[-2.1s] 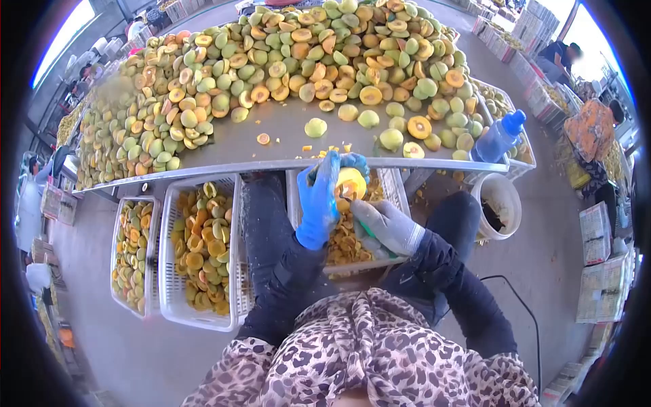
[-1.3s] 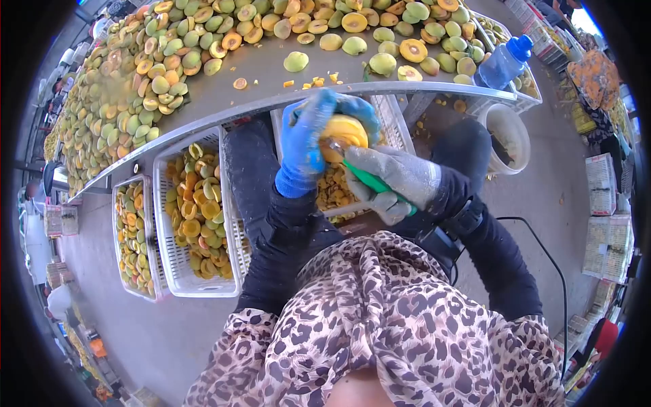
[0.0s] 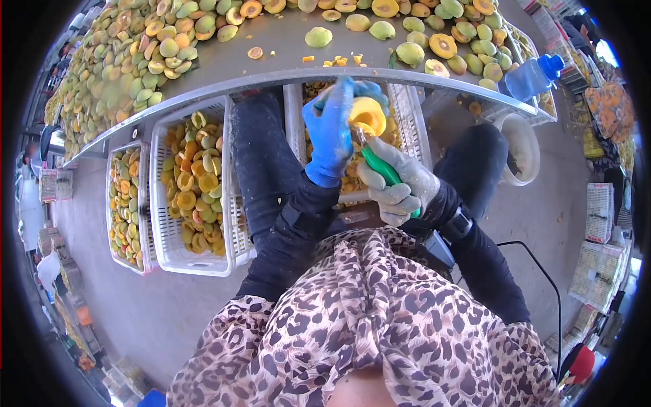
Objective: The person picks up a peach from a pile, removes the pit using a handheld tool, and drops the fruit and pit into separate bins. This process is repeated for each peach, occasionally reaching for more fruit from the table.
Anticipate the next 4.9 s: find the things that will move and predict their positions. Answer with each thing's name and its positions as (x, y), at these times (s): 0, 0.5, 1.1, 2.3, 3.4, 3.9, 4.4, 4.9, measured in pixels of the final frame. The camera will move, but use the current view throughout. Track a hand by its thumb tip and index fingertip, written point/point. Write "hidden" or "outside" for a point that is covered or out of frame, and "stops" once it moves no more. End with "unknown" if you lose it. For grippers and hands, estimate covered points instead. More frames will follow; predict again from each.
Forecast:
green-handled pitting tool: (378, 164) (381, 125) (393, 108) (370, 78) (379, 167) (381, 126) (387, 127) (355, 122)
yellow peach half: (366, 117) (316, 115) (312, 135) hidden hidden hidden hidden hidden
pale green peach half: (318, 38) (318, 38) (318, 38) (351, 60) (356, 122) (310, 99) (298, 99) (334, 134)
left hand: (347, 83)/(370, 84) (283, 99)/(301, 90) (289, 104)/(292, 114) (356, 42)/(358, 38) (321, 76)/(366, 92) (279, 74)/(308, 72) (264, 70)/(288, 73) (343, 131)/(334, 112)
right hand: (373, 136)/(377, 182) (368, 127)/(384, 126) (388, 107)/(401, 114) (365, 80)/(364, 85) (377, 134)/(381, 186) (389, 119)/(374, 150) (379, 132)/(394, 135) (366, 131)/(374, 127)

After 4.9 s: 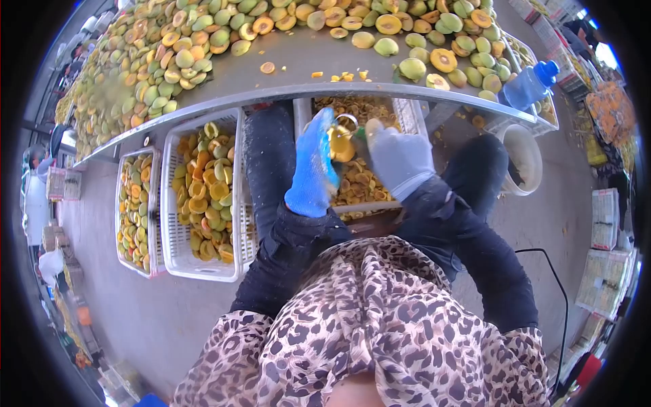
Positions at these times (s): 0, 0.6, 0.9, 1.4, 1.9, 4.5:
green-handled pitting tool: (360, 132) (385, 156) (409, 152) (415, 103) (400, 136) (404, 145)
pale green peach half: (412, 69) (412, 69) (415, 67) (403, 82) (387, 116) hidden
left hand: (349, 141)/(341, 123) (412, 73)/(421, 50) (418, 73)/(422, 61) (393, 54)/(407, 63) (378, 73)/(407, 94) (230, 141)/(223, 140)
right hand: (371, 141)/(378, 137) (381, 160)/(391, 160) (404, 157)/(415, 158) (408, 107)/(419, 110) (391, 142)/(403, 147) (398, 143)/(410, 148)

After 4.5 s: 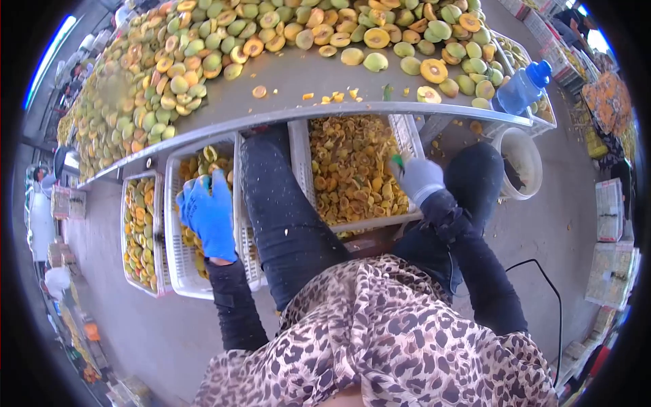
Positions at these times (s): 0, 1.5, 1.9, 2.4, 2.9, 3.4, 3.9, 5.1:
green-handled pitting tool: (398, 162) (397, 163) (395, 213) (391, 159) (380, 148) (375, 179) (385, 177) (383, 173)
peach half with pale flesh: (428, 96) (385, 141) (382, 165) (329, 150) (338, 178) hidden hidden hidden
large orange-fleshed peach half: (433, 70) (433, 70) (433, 70) (433, 70) (433, 70) (433, 70) (444, 78) (364, 163)
left hand: (225, 170)/(219, 169) (344, 100)/(394, 118) (347, 113)/(391, 142) (307, 127)/(332, 130) (324, 152)/(332, 146) (380, 68)/(374, 60) (445, 78)/(437, 60) (356, 112)/(388, 133)
right hand: (391, 161)/(404, 164) (385, 171)/(388, 171) (387, 190)/(391, 228) (383, 158)/(391, 170) (380, 155)/(391, 155) (370, 181)/(380, 186) (383, 176)/(389, 184) (379, 181)/(395, 173)

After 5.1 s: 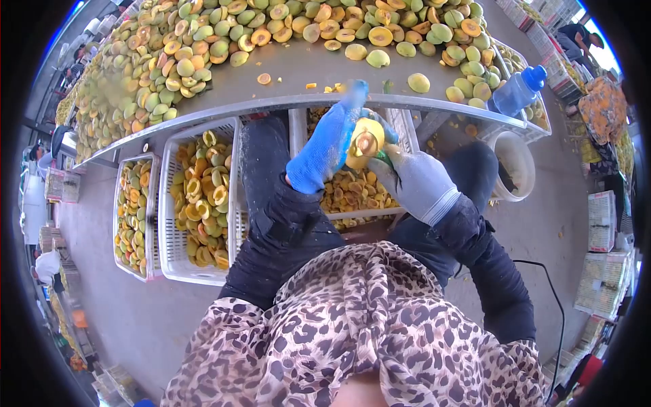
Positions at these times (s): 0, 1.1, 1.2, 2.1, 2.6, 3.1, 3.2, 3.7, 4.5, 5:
green-handled pitting tool: (381, 155) (366, 177) (367, 177) (397, 140) (373, 173) (434, 114) (421, 112) (387, 152) (373, 187) (366, 142)
large orange-fleshed peach half: (364, 142) (343, 136) (332, 131) (294, 168) hidden hidden hidden hidden hidden hidden
yellow-green peach half: (418, 82) (418, 82) (418, 82) (418, 82) (418, 82) (403, 80) (398, 95) (372, 139) (358, 148) (333, 144)
left hand: (360, 94)/(388, 118) (355, 131)/(340, 93) (311, 108)/(326, 93) (293, 146)/(288, 138) (423, 80)/(423, 61) (398, 56)/(413, 71) (390, 63)/(407, 79) (372, 94)/(387, 114) (343, 109)/(373, 128) (312, 125)/(326, 121)
right hand: (377, 161)/(393, 157) (363, 154)/(365, 197) (367, 151)/(370, 194) (390, 138)/(402, 142) (370, 174)/(381, 178) (430, 116)/(435, 118) (415, 115)/(423, 113) (380, 155)/(390, 161) (369, 161)/(374, 205) (359, 146)/(376, 150)

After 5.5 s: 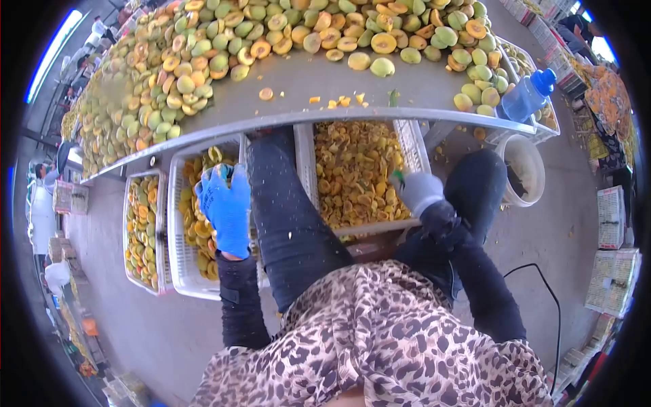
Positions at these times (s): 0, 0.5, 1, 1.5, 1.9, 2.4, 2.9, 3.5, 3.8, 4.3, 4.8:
green-handled pitting tool: (398, 177) (377, 194) (399, 116) (366, 166) (370, 166) (384, 211) (387, 226) (366, 159) (375, 147) (349, 187) (332, 181)
green-skinned peach half: (382, 67) (387, 66) (370, 99) (369, 142) (355, 145) (363, 169) (363, 189) (337, 160) (341, 169) (330, 167) (319, 157)
left hand: (246, 161)/(237, 165) (400, 71)/(389, 50) (345, 71)/(377, 71) (339, 100)/(385, 119) (327, 117)/(364, 111) (357, 134)/(378, 152) (362, 154)/(377, 180) (344, 159)/(326, 132) (344, 164)/(331, 145) (306, 140)/(334, 142) (289, 141)/(315, 140)
right hand: (391, 176)/(406, 180) (374, 196)/(385, 199) (399, 119)/(393, 127) (365, 173)/(360, 180) (368, 174)/(369, 174) (373, 184)/(380, 221) (372, 196)/(387, 235) (360, 165)/(380, 165) (372, 150)/(387, 148) (344, 196)/(355, 197) (327, 192)/(335, 172)

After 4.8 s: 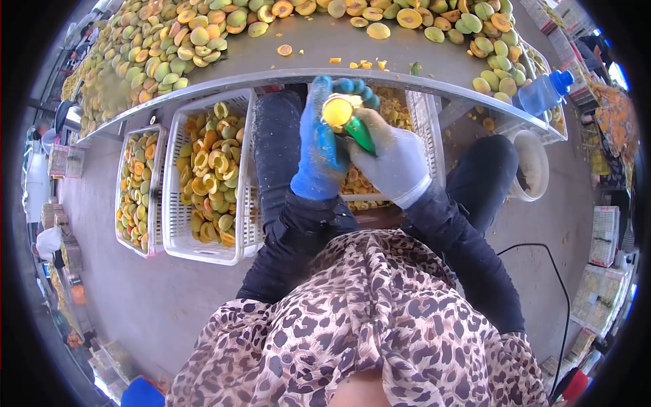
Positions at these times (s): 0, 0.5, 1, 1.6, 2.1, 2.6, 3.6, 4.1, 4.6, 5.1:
green-handled pitting tool: (357, 131) (353, 152) (368, 129) (360, 150) (398, 141) (401, 151) (455, 103) (472, 96) (431, 116) (411, 147)
green-skinned peach half: (344, 107) (347, 125) (345, 126) (342, 117) hidden hidden hidden hidden hidden hidden
yellow-skinned peach half: (378, 31) (378, 31) (378, 31) (378, 31) (378, 31) (378, 31) (378, 31) (440, 63) (414, 101) (395, 108)
left hand: (316, 84)/(345, 86) (331, 101)/(353, 106) (344, 105)/(354, 98) (316, 98)/(338, 94) (215, 136)/(214, 130) (367, 33)/(362, 22) (414, 47)/(411, 38) (452, 45)/(448, 51) (411, 48)/(427, 81) (382, 55)/(409, 92)
right hand: (351, 141)/(361, 122) (350, 160)/(357, 139) (355, 140)/(360, 125) (353, 149)/(358, 135) (389, 154)/(401, 144) (393, 171)/(401, 172) (451, 105)/(443, 110) (470, 100)/(466, 101) (426, 117)/(429, 125) (406, 125)/(406, 160)

